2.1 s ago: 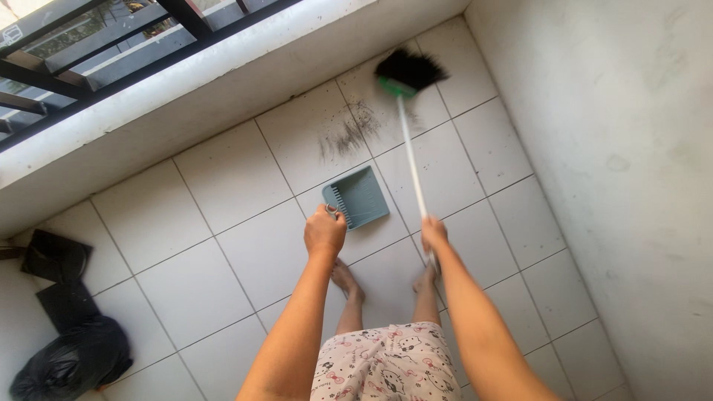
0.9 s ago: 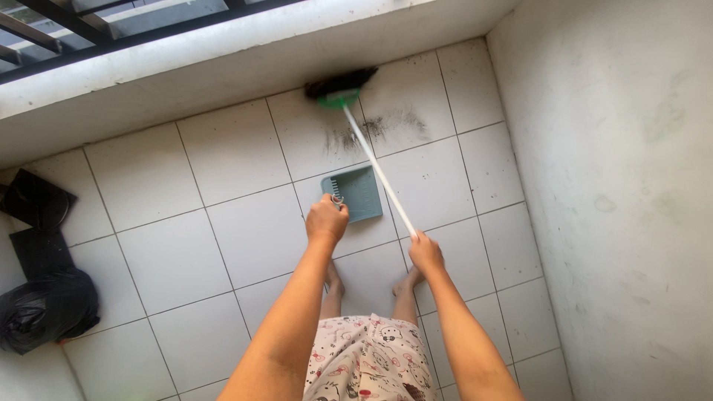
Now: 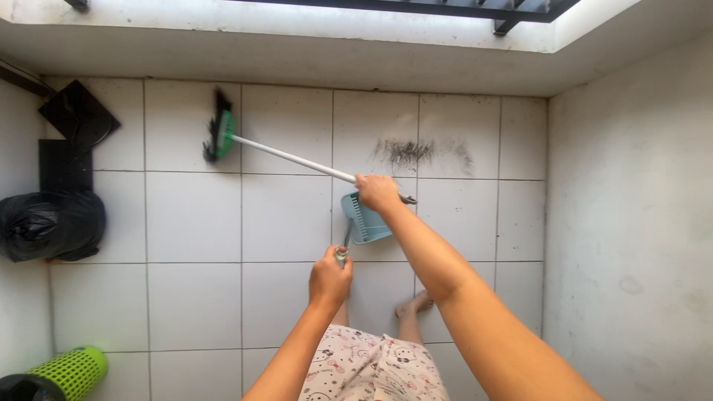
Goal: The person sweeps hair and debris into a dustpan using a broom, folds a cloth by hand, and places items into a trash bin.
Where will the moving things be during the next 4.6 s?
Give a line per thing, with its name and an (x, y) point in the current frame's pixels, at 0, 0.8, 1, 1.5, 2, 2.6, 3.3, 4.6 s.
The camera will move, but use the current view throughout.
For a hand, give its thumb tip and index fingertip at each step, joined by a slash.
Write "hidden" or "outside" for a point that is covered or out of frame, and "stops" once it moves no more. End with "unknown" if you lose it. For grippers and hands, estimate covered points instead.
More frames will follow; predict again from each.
broom with green head, black bristles and white handle: (226, 135) (402, 147) (283, 142) (252, 212) (402, 167) (341, 139) (482, 167) (454, 157)
blue-grey long-handled dustpan: (367, 218) (293, 245) (283, 244) (281, 256) (293, 247) (332, 212) (347, 205) (346, 203)
left hand: (347, 254)/(344, 251) (238, 309)/(236, 306) (230, 322)/(227, 318) (221, 364)/(220, 358) (226, 321)/(224, 318) (259, 244)/(255, 249) (282, 226)/(276, 230) (299, 205)/(292, 204)
right hand: (366, 187)/(369, 185) (534, 284)/(534, 280) (463, 271)/(461, 263) (401, 233)/(394, 227) (560, 264)/(562, 259) (486, 226)/(487, 225) (540, 344)/(538, 343) (442, 299)/(435, 306)

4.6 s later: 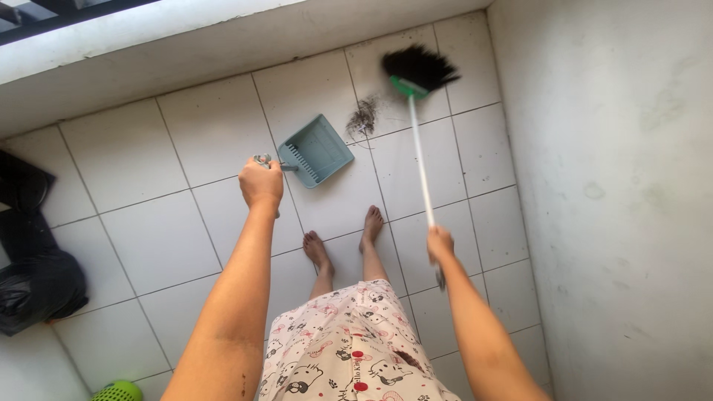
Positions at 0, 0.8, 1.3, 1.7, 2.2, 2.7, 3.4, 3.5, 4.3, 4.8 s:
broom with green head, black bristles and white handle: (410, 89) (527, 229) (391, 164) (405, 113) (447, 54) (295, 133) (468, 70) (455, 89) (421, 131) (548, 250)
blue-grey long-handled dustpan: (315, 151) (313, 158) (294, 163) (285, 160) (289, 156) (285, 156) (292, 158) (292, 154) (316, 163) (386, 206)
left hand: (272, 163)/(266, 166) (266, 170)/(258, 173) (254, 168)/(248, 171) (253, 160)/(245, 160) (258, 158)/(251, 158) (256, 145)/(250, 148) (249, 150)/(241, 155) (250, 148)/(242, 151) (245, 152)/(236, 155) (326, 184)/(314, 186)
right hand: (434, 226)/(431, 234) (475, 311)/(473, 315) (381, 246)/(375, 253) (431, 243)/(427, 246) (445, 165)/(460, 155) (368, 229)/(375, 233) (480, 195)/(485, 190) (449, 194)/(455, 189) (472, 315)/(471, 304) (484, 310)/(482, 312)

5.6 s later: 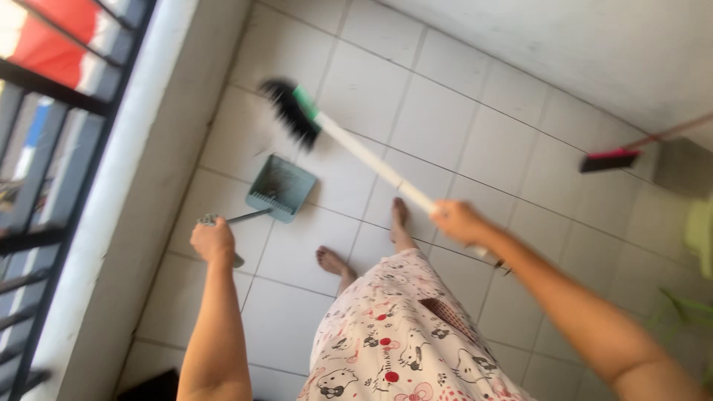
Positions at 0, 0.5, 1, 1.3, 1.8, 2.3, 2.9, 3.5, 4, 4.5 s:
broom with green head, black bristles and white handle: (308, 107) (297, 70) (250, 180) (356, 59) (272, 197) (200, 134) (197, 245) (221, 93) (205, 270) (147, 325)
blue-grey long-handled dustpan: (281, 188) (253, 195) (251, 222) (252, 227) (235, 235) (203, 253) (187, 298) (185, 296) (194, 307) (202, 352)
left hand: (217, 218)/(213, 227) (184, 227)/(184, 236) (177, 253)/(174, 264) (179, 284)/(180, 292) (163, 284)/(162, 291) (136, 339)/(140, 344) (130, 369)/(137, 375) (132, 383)/(136, 388) (134, 380)/(140, 384) outside
right hand: (431, 214)/(429, 209) (356, 170)/(359, 156) (400, 284)/(397, 271) (441, 184)/(447, 182) (351, 287)/(357, 283) (380, 206)/(381, 198) (313, 292)/(314, 285) (363, 181)/(370, 174) (327, 301)/(336, 296) (344, 313)/(338, 291)

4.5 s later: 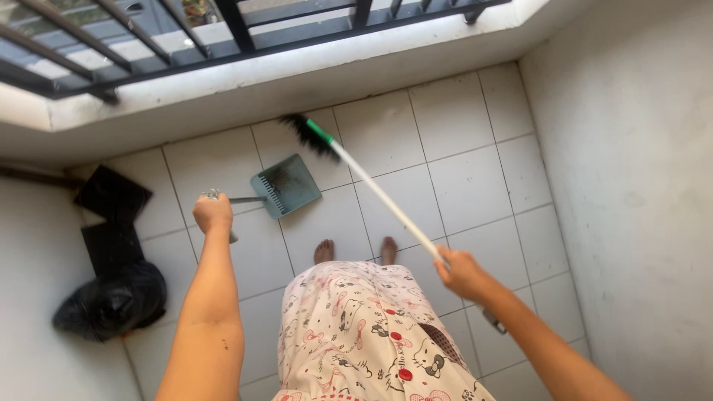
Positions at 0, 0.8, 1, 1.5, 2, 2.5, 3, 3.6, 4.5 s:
broom with green head, black bristles and white handle: (322, 135) (310, 169) (297, 233) (311, 139) (238, 294) (316, 181) (311, 243) (190, 225) (214, 300)
blue-grey long-handled dustpan: (286, 186) (301, 231) (294, 246) (241, 288) (229, 313) (249, 295) (258, 292) (251, 313) (244, 323)
left hand: (220, 196)/(217, 202) (246, 266)/(249, 270) (246, 257)/(252, 262) (184, 334)/(189, 338) (164, 346)/(166, 350) (199, 338)/(196, 337) (217, 334)/(218, 325) (212, 371)/(210, 369) (214, 390)/(214, 389)
right hand: (434, 263)/(435, 248) (395, 249)/(394, 242) (409, 298)/(411, 296) (399, 232)/(407, 230) (342, 358)/(347, 355) (454, 307)/(464, 301) (385, 332)/(393, 331) (340, 284)/(344, 277) (360, 341)/(364, 330)

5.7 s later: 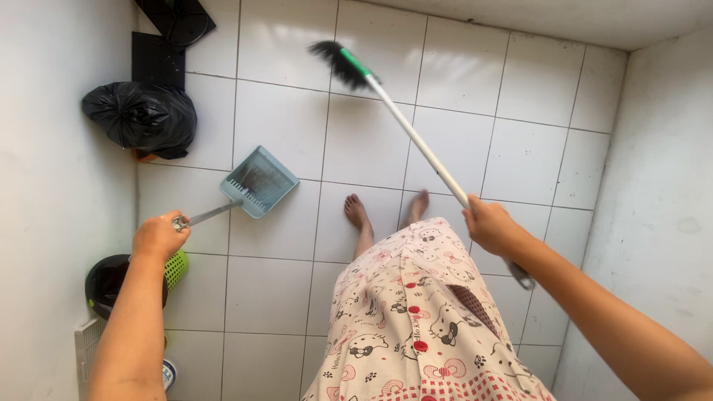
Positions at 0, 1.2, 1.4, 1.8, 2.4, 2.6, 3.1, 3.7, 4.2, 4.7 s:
broom with green head, black bristles and white handle: (356, 65) (354, 111) (254, 178) (316, 150) (214, 183) (169, 177) (120, 135) (162, 130) (164, 108) (160, 109)
blue-grey long-handled dustpan: (260, 182) (240, 202) (228, 203) (203, 204) (186, 207) (182, 207) (104, 187) outside (68, 200) (77, 195)
left hand: (187, 227)/(188, 221) (167, 228)/(164, 222) (165, 225)/(164, 218) (123, 242)/(126, 234) (112, 233)/(116, 225) (111, 238)/(115, 231) (55, 278)/(56, 274) (52, 331)/(40, 326) (195, 236)/(190, 236) (215, 217)/(206, 235)
right hand: (461, 213)/(465, 214) (382, 242)/(390, 241) (322, 292)/(329, 290) (382, 347)/(389, 333) (288, 306)/(294, 307) (291, 311)/(295, 308) (248, 172)/(271, 177) (205, 101)/(219, 105) (226, 106)/(237, 105) (237, 108)/(246, 102)

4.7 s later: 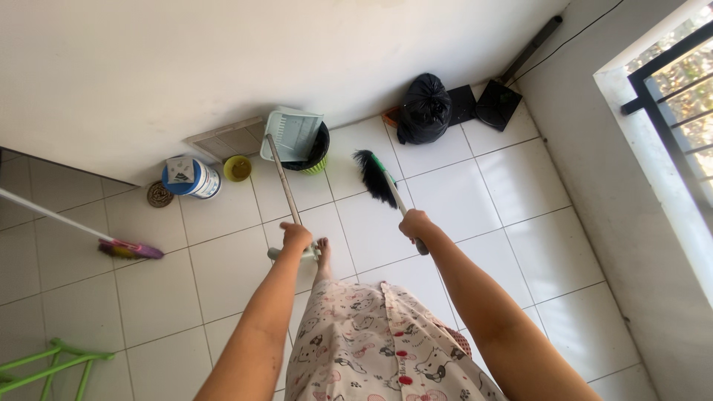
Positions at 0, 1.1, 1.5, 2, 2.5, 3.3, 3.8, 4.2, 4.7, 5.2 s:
broom with green head, black bristles and white handle: (380, 172) (371, 173) (376, 170) (376, 174) (374, 181) (394, 187) (370, 162) (368, 146) (344, 173) (338, 239)
blue-grey long-handled dustpan: (291, 135) (283, 136) (289, 138) (285, 124) (290, 122) (365, 157) (345, 142) (345, 136) (306, 154) (297, 199)
left hand: (312, 232)/(294, 229) (284, 252)/(283, 261) (282, 260)/(281, 268) (277, 258)/(277, 266) (249, 232)/(245, 242) (336, 153)/(332, 150) (334, 118)/(336, 123) (346, 95)/(347, 91) (304, 111)/(291, 98) (179, 252)/(166, 262)
right hand: (406, 224)/(412, 225) (410, 229)/(416, 234) (411, 229)/(419, 231) (413, 229)/(418, 232) (422, 224)/(427, 230) (421, 247)/(424, 244) (393, 89)/(377, 107) (365, 61)/(371, 48) (338, 126)/(343, 124) (188, 229)/(204, 225)

